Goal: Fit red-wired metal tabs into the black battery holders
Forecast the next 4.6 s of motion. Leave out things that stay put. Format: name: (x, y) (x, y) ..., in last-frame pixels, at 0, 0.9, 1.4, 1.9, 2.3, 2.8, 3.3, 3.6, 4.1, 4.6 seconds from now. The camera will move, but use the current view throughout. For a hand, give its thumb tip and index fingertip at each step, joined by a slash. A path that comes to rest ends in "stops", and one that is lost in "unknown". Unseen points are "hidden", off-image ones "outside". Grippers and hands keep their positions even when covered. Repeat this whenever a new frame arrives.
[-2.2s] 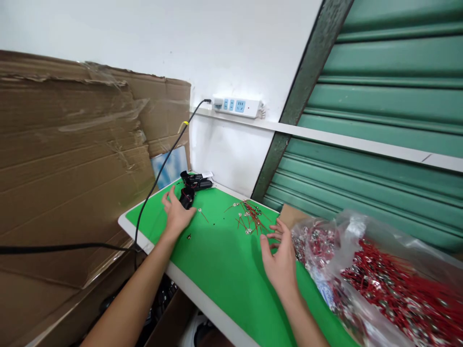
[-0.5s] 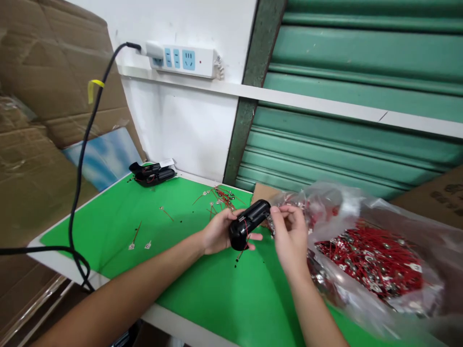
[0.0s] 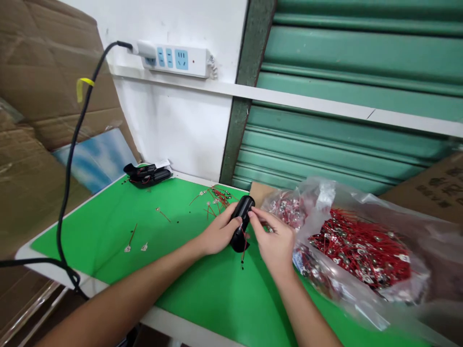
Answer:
left hand: (244, 217)/(249, 206) (237, 222)/(248, 200) (237, 223)/(249, 203) (237, 220)/(245, 202) (236, 221)/(239, 197) (237, 219)/(246, 197) (243, 220)/(248, 201) stops
right hand: (252, 212)/(250, 208) (246, 222)/(248, 197) (247, 221)/(248, 200) (246, 220)/(244, 206) (242, 219)/(238, 210) (246, 217)/(248, 204) (245, 222)/(251, 195) (243, 223)/(250, 197) (241, 222)/(250, 199) (241, 221)/(252, 194)

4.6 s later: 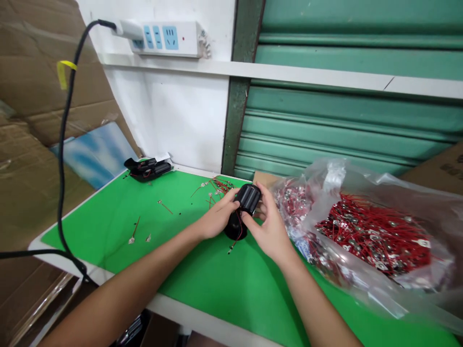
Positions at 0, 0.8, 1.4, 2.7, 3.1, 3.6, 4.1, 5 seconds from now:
black battery holder: (242, 210) (209, 176) (207, 175) (236, 211) stops
red-wired metal tab: hidden hidden (215, 209) (254, 203) (250, 205) (245, 205) (243, 209) (241, 219)
left hand: (239, 204)/(249, 193) (208, 172)/(209, 168) (210, 172)/(208, 168) (240, 205)/(242, 207) (242, 205)/(241, 208) (240, 204)/(240, 207) (238, 204)/(242, 199) (245, 207)/(244, 200)
right hand: (243, 211)/(254, 183) (235, 213)/(231, 210) (221, 225)/(216, 217) (247, 207)/(243, 206) (247, 207)/(240, 208) (245, 208)/(241, 207) (247, 208)/(243, 205) (245, 208)/(249, 186)

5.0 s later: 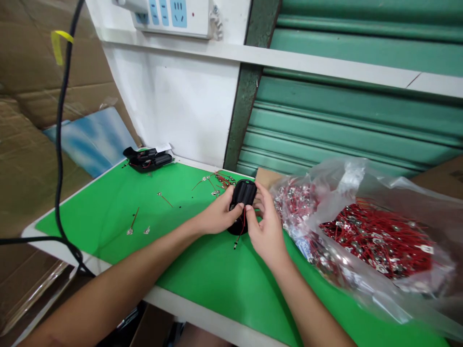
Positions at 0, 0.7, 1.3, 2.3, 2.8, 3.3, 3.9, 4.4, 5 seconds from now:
black battery holder: (242, 205) (241, 207) (241, 208) (226, 261) hidden hidden hidden hidden hidden
black battery holder: (153, 163) (153, 163) (153, 163) (153, 163) (153, 163) (153, 163) (157, 159) (167, 174) (203, 192)
black battery holder: (140, 155) (140, 155) (140, 155) (140, 155) (140, 155) (140, 155) (147, 154) (159, 165) (175, 178)
red-wired metal tab: (244, 216) (244, 218) (245, 218) (229, 301) hidden hidden hidden hidden hidden
left hand: (248, 204)/(247, 197) (245, 203)/(248, 192) (245, 206)/(249, 195) (238, 267)/(238, 230) unknown
right hand: (248, 205)/(253, 183) (249, 203)/(252, 181) (247, 207)/(250, 189) (268, 194)/(269, 183) (240, 206)/(231, 215) (234, 204)/(229, 201) (238, 202)/(240, 188) stops

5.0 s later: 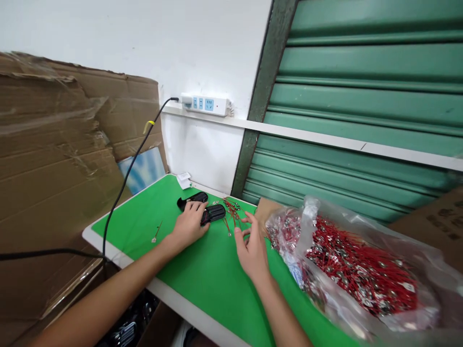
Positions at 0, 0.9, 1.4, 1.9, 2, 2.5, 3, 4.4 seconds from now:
black battery holder: (212, 214) (253, 224) (244, 213) (252, 226) (252, 227) (248, 224) stops
right hand: (238, 226)/(243, 213) (257, 215)/(257, 220) (251, 219)/(255, 228) (259, 219)/(266, 220) (260, 219)/(265, 219) (254, 224)/(257, 222) (254, 227)/(258, 210) (252, 227)/(259, 209)

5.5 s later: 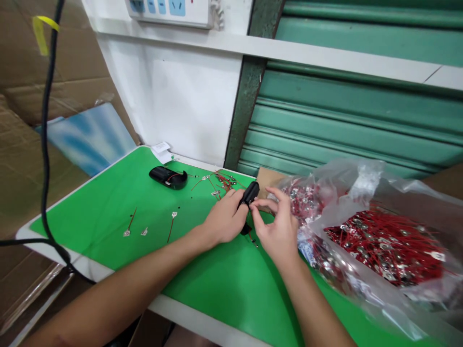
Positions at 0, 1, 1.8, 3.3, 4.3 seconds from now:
right hand: (254, 206)/(265, 188) (256, 205)/(262, 193) (256, 206)/(261, 193) (257, 206)/(260, 197) (254, 206)/(257, 196)

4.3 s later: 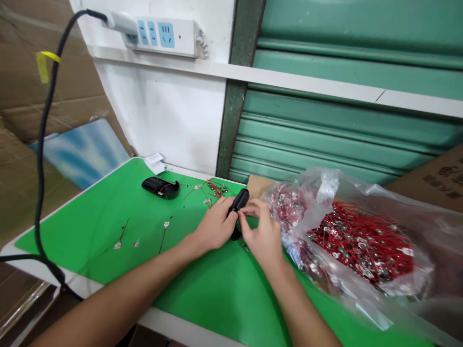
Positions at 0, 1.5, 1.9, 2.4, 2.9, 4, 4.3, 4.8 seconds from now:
black battery holder: (238, 211) (242, 214) (242, 214) (243, 216) (238, 216) (213, 181) (199, 176) (205, 180)
left hand: (235, 210)/(243, 207) (242, 212)/(253, 200) (240, 211)/(251, 202) (241, 213)/(252, 203) (239, 215)/(250, 202) (215, 182)/(217, 175) (191, 169)/(201, 168) (199, 169)/(208, 170)
right hand: (242, 212)/(244, 202) (242, 216)/(250, 189) (242, 214)/(250, 189) (243, 215)/(251, 189) (246, 215)/(249, 186) (249, 206)/(247, 197) (222, 217)/(222, 214) (222, 216)/(219, 218)

